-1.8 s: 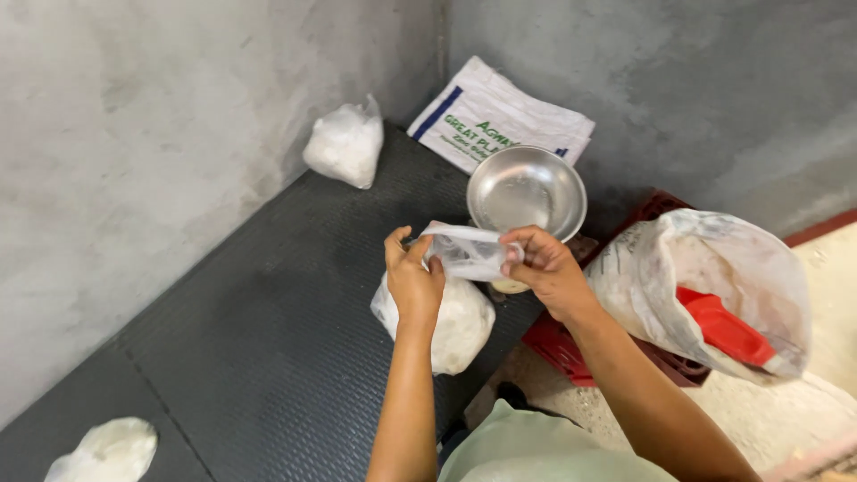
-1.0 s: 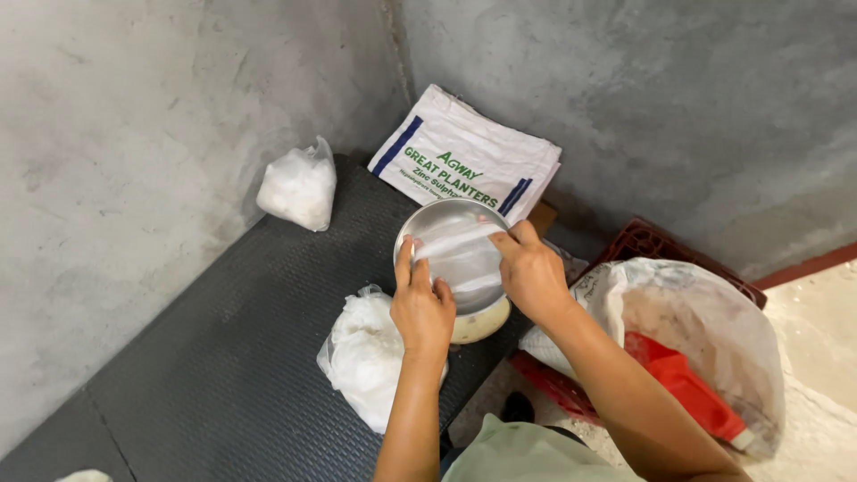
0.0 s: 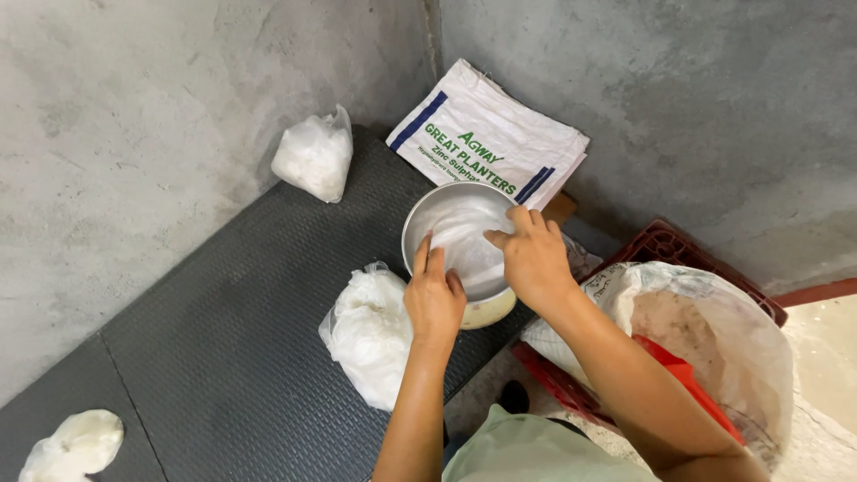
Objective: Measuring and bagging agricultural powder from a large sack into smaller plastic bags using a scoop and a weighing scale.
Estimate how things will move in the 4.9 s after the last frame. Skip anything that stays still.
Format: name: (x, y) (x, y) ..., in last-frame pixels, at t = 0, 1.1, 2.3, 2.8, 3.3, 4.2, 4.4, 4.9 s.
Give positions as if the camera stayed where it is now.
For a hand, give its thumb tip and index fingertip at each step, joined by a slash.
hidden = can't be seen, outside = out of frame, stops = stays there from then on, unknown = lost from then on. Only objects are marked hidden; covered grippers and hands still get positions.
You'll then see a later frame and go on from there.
small clear plastic bag: (467, 245) (470, 243) (479, 261) stops
red plastic scoop: (680, 375) (680, 375) (680, 375) (646, 388) (680, 388) (684, 366) (712, 375) (679, 346)
left hand: (449, 274)/(441, 245) (448, 278)/(454, 246) (538, 327)/(546, 298) (602, 369)/(594, 323) (600, 375)/(578, 327) (613, 368)/(594, 323) (636, 356)/(621, 312) (543, 303)/(536, 270)
right hand: (509, 249)/(488, 233) (487, 278)/(486, 225) (554, 355)/(546, 335) (683, 422)/(681, 398) (684, 417)/(691, 405) (699, 394)/(707, 373) (739, 406)/(742, 390) (729, 373)/(732, 354)

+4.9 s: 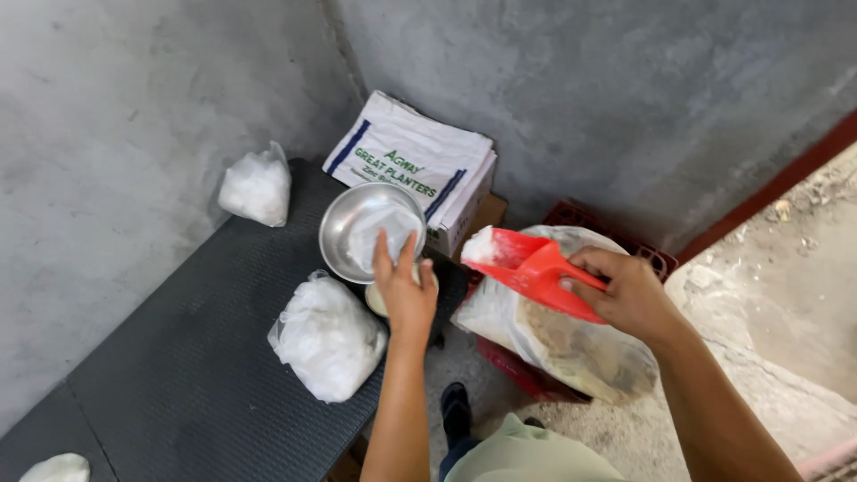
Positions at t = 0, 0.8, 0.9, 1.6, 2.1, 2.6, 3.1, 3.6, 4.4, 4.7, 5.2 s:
red plastic scoop: (533, 270) (382, 225) (384, 223) (545, 281) (616, 337) (581, 349) (549, 327) (545, 311) (596, 316) (616, 320) (503, 284)
left hand: (428, 259)/(413, 231) (363, 256)/(357, 225) (367, 256)/(359, 225) (477, 291)/(456, 257) (550, 346)/(533, 302) (536, 337)/(497, 305) (515, 323)/(501, 333) (526, 321)/(511, 330) (538, 319)/(525, 319) (553, 324)/(537, 312) (438, 303)/(418, 286)
right hand: (568, 282)/(571, 268) (408, 224)/(400, 213) (409, 226)/(403, 216) (569, 285)/(573, 280) (627, 349)/(635, 337) (594, 345)/(588, 343) (560, 340)/(564, 327) (557, 327)/(562, 311) (614, 334)/(615, 318) (643, 337)/(643, 327) (528, 288)/(536, 274)

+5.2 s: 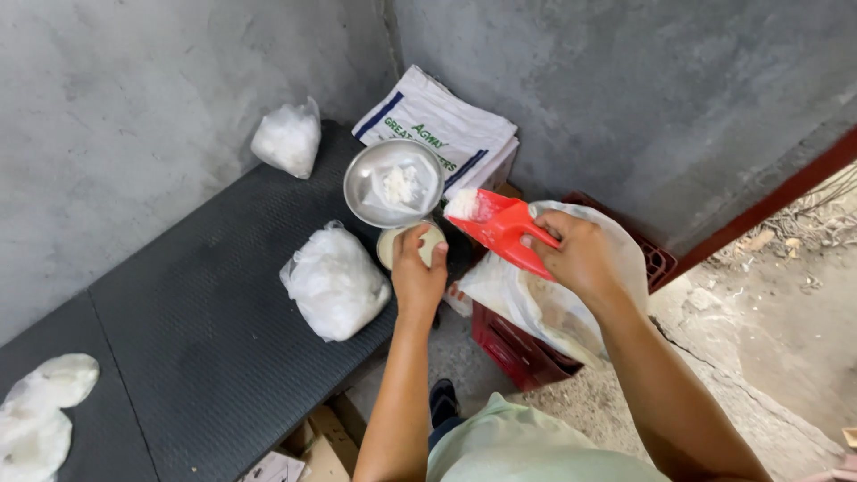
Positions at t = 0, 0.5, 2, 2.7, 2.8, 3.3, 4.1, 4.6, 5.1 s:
red plastic scoop: (505, 229) (415, 179) (606, 269) (559, 291) (559, 291) (550, 283) (581, 267) (520, 210) (410, 173)
left hand: (442, 245)/(427, 227) (399, 217)/(391, 193) (526, 270)/(508, 239) (512, 285)/(508, 245) (512, 285)/(508, 244) (514, 283)/(510, 243) (521, 265)/(510, 227) (420, 223)/(398, 194) (379, 200)/(372, 187)
right hand: (528, 238)/(536, 228) (431, 180)/(425, 172) (626, 288)/(632, 285) (575, 307)/(576, 300) (570, 305)/(575, 298) (558, 298)/(565, 284) (602, 286)/(608, 278) (546, 223)/(555, 212) (427, 172)/(419, 159)

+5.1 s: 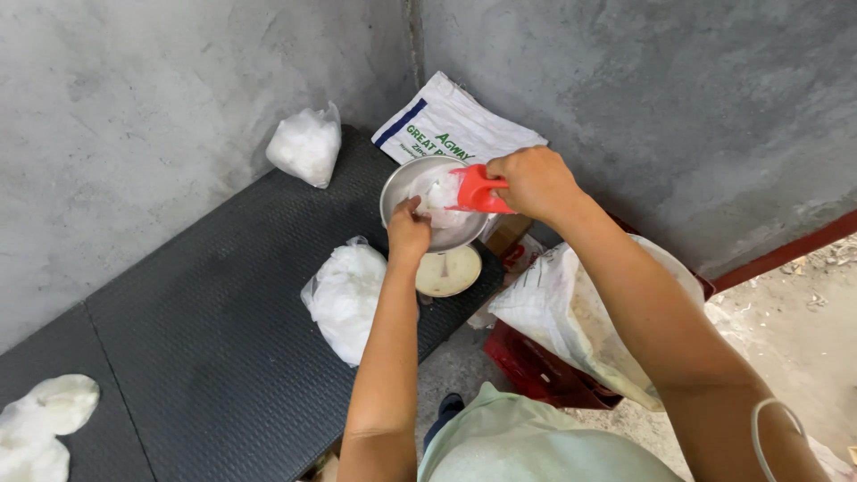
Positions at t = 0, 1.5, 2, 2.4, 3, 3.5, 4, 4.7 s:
red plastic scoop: (481, 190) (690, 352) (667, 359) (650, 338) (616, 324) (633, 327) (717, 342) (518, 211)
left hand: (427, 214)/(418, 198) (581, 264)/(553, 256) (571, 290)/(566, 287) (584, 307)/(576, 280) (576, 311)/(574, 284) (579, 308)/(577, 285) (601, 306)/(590, 278) (446, 234)/(431, 206)
right hand: (501, 190)/(491, 175) (715, 369)/(725, 358) (686, 377)/(691, 370) (668, 358)/(670, 344) (631, 341)/(634, 328) (653, 345)/(653, 327) (748, 365)/(749, 346) (548, 218)/(541, 197)

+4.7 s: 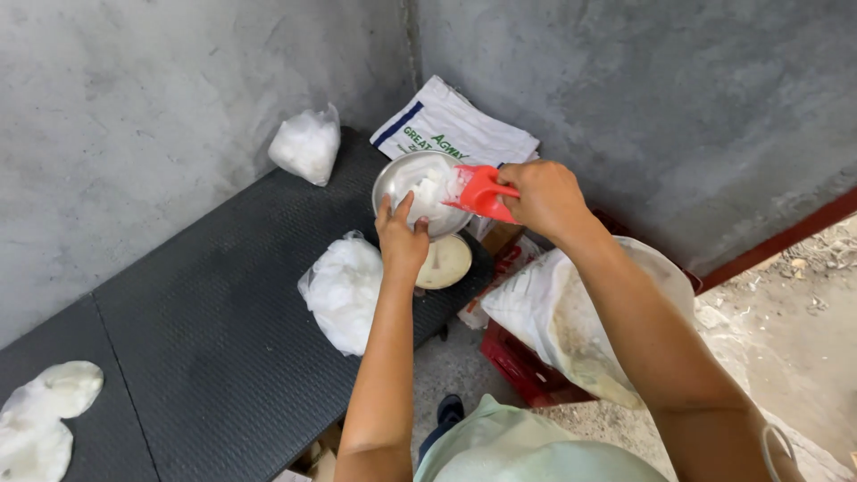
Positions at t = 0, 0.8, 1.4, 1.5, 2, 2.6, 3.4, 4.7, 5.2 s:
red plastic scoop: (483, 193) (436, 177) (524, 190) (560, 227) (643, 320) (608, 333) (594, 320) (565, 239) (454, 184)
left hand: (424, 219)/(410, 192) (421, 205)/(413, 183) (452, 223)/(435, 197) (507, 252)/(491, 223) (564, 313)/(545, 281) (559, 320)/(547, 289) (555, 321)/(544, 289) (464, 263)/(446, 237) (420, 211)/(409, 192)
right hand: (510, 198)/(504, 179) (451, 161)/(452, 163) (548, 201)/(555, 188) (584, 239)/(591, 231) (664, 340)/(674, 339) (622, 345)/(627, 335) (608, 333)/(612, 321) (591, 252)/(601, 240) (471, 187)/(464, 174)

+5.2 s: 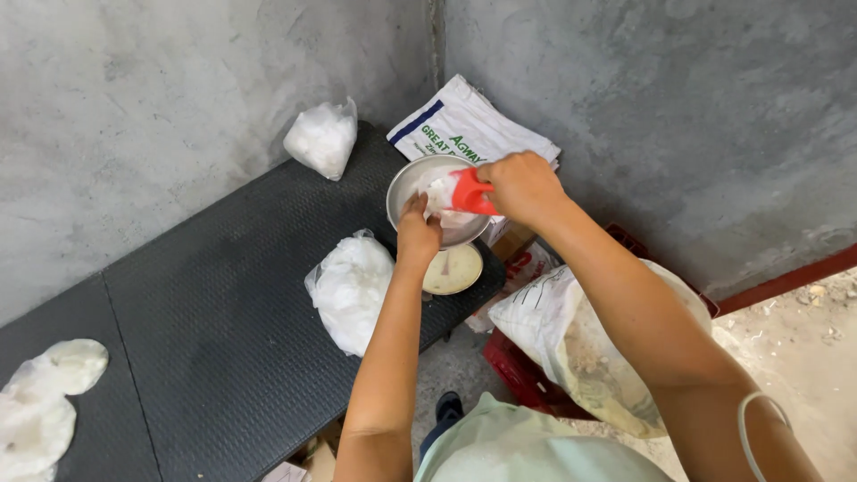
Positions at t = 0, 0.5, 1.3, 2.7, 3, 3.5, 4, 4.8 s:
small clear plastic bag: (442, 197) (449, 201) (456, 187) (456, 187) (456, 187) (456, 187) (456, 187) (444, 194)
red plastic scoop: (473, 191) (485, 188) (704, 330) (611, 317) (614, 315) (674, 339) (698, 297) (474, 184)
left hand: (435, 214)/(424, 194) (432, 214)/(424, 188) (585, 326)/(574, 292) (567, 332)/(576, 294) (568, 331)/(577, 294) (587, 325)/(583, 290) (556, 292)/(545, 258) (454, 230)/(439, 199)
right hand: (490, 196)/(484, 181) (510, 201)/(509, 186) (733, 354)/(744, 351) (627, 333)/(631, 321) (628, 334)/(631, 317) (700, 357)/(703, 342) (737, 317)/(744, 297) (497, 183)/(490, 174)

